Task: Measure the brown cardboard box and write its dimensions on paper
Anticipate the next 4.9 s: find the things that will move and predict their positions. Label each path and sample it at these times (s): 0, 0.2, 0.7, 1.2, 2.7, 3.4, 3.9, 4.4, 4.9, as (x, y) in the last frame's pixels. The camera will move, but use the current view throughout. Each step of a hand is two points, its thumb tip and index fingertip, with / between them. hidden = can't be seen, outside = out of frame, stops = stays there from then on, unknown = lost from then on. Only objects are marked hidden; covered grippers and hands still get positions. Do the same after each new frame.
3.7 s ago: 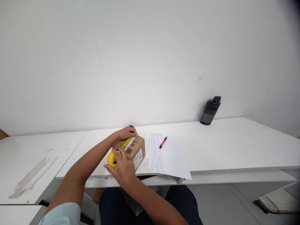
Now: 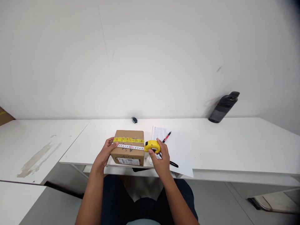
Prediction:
yellow tape measure: (153, 147) (152, 147) (151, 143) (149, 139) (150, 138) (150, 139) (150, 139) (151, 141) (145, 165)
red and black pen: (166, 137) (166, 137) (162, 132) (178, 140) (177, 139) (178, 139) (179, 139) (164, 140) (164, 140)
left hand: (118, 141)/(115, 138) (118, 141)/(115, 137) (118, 141)/(115, 138) (117, 141)/(115, 136) (118, 140)/(116, 135) (117, 140)/(115, 135) (117, 140)/(114, 136) (116, 144)/(110, 151) (124, 131)/(119, 134)
right hand: (150, 151)/(155, 140) (168, 143)/(166, 135) (171, 138)/(168, 135) (172, 134)/(169, 139) (171, 136)/(173, 142) (171, 136)/(173, 142) (173, 137)/(175, 143) (169, 140)/(168, 134) (145, 171)/(147, 163)

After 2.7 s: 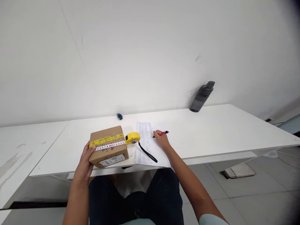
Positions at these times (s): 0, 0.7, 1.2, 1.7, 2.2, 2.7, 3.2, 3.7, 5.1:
brown cardboard box: (108, 147) (108, 148) (108, 148) (104, 153) (104, 153) (104, 153) (104, 153) (104, 153) (107, 145)
yellow tape measure: (133, 137) (133, 138) (133, 138) (133, 141) (124, 171) (114, 170) (114, 159) (135, 133) (141, 176)
red and black pen: (161, 134) (161, 134) (162, 133) (148, 137) stops
left hand: (96, 145)/(95, 138) (96, 145)/(94, 139) (95, 146)/(94, 140) (94, 150)/(87, 159) (100, 136)/(95, 139) (115, 127)/(111, 129) (115, 126)/(111, 127) (85, 158)/(82, 169) (99, 143)/(98, 137)
right hand: (154, 132)/(157, 137) (155, 132)/(157, 137) (157, 132)/(159, 138) (153, 136)/(152, 130) (125, 177)/(126, 170) (111, 179)/(113, 170) (109, 166)/(115, 155) (139, 134)/(138, 126) (145, 179)/(143, 164)

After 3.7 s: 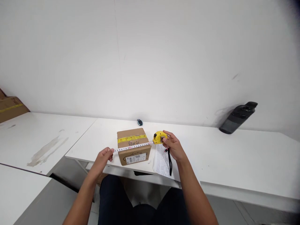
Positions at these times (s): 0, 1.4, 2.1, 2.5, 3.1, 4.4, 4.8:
brown cardboard box: (134, 146) (131, 142) (128, 140) stops
yellow tape measure: (160, 137) (162, 180) (145, 173) (134, 173) (201, 152) (150, 132) (148, 131)
left hand: (113, 148)/(110, 157) (126, 139)/(124, 134) (107, 154)/(112, 154) (125, 170)/(133, 183) (100, 143)/(97, 151) (117, 135)/(118, 136) (116, 135)/(116, 138)
right hand: (164, 139)/(163, 132) (167, 184)/(164, 170) (151, 174)/(146, 160) (135, 189)/(136, 160) (194, 150)/(207, 146) (144, 133)/(152, 126) (143, 132)/(151, 126)

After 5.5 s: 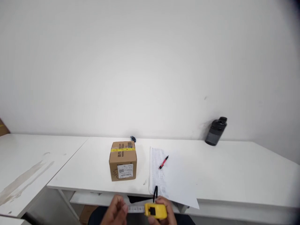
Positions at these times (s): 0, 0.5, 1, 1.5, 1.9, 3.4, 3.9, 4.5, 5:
yellow tape measure: (156, 211) (135, 196) (146, 177) (144, 173) (142, 173) (141, 172) stops
red and black pen: (164, 162) (164, 162) (166, 147) (174, 161) (175, 161) stops
left hand: (125, 207)/(124, 213) (140, 189)/(132, 182) (152, 184)/(148, 170) (147, 171)/(146, 169) (145, 169)/(145, 169) (145, 171)/(144, 168) (145, 170)/(144, 168) (145, 170)/(143, 169) (144, 169)/(143, 167)
right hand: (154, 213)/(159, 203) (155, 183)/(151, 178) (167, 150)/(168, 152) (168, 156)/(168, 164) (168, 157)/(170, 165) (171, 158)/(172, 166) stops

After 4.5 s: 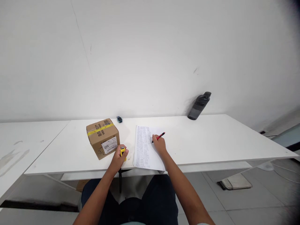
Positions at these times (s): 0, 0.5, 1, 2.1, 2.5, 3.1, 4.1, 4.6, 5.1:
yellow tape measure: (123, 153) (123, 151) (123, 151) (118, 160) (148, 144) (133, 165) hidden (237, 130) (167, 156)
red and black pen: (158, 137) (158, 138) (159, 138) (143, 144) stops
left hand: (127, 150)/(126, 149) (126, 149)/(126, 147) (127, 150)/(126, 147) (110, 158)/(113, 168) (56, 163)/(58, 177) (128, 176)/(125, 182) unknown
right hand: (154, 135)/(154, 142) (153, 135)/(154, 142) (154, 135)/(156, 142) (117, 165)/(117, 154) (152, 144)/(148, 138) (133, 164)/(134, 157) unknown

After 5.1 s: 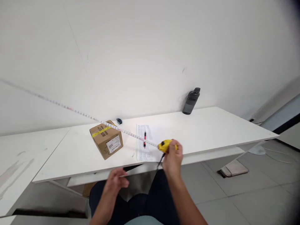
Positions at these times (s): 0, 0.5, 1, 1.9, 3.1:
yellow tape measure: (166, 146) (151, 158) (142, 162) (140, 164) (143, 165)
left hand: (113, 175)/(119, 170) (145, 158)/(144, 156) (141, 159)/(138, 158) (138, 159)/(135, 159) (142, 164)/(140, 164)
right hand: (175, 140)/(174, 141) (157, 155)/(156, 154) (145, 165)/(145, 159) (143, 168)/(143, 161) (143, 170)/(147, 163)

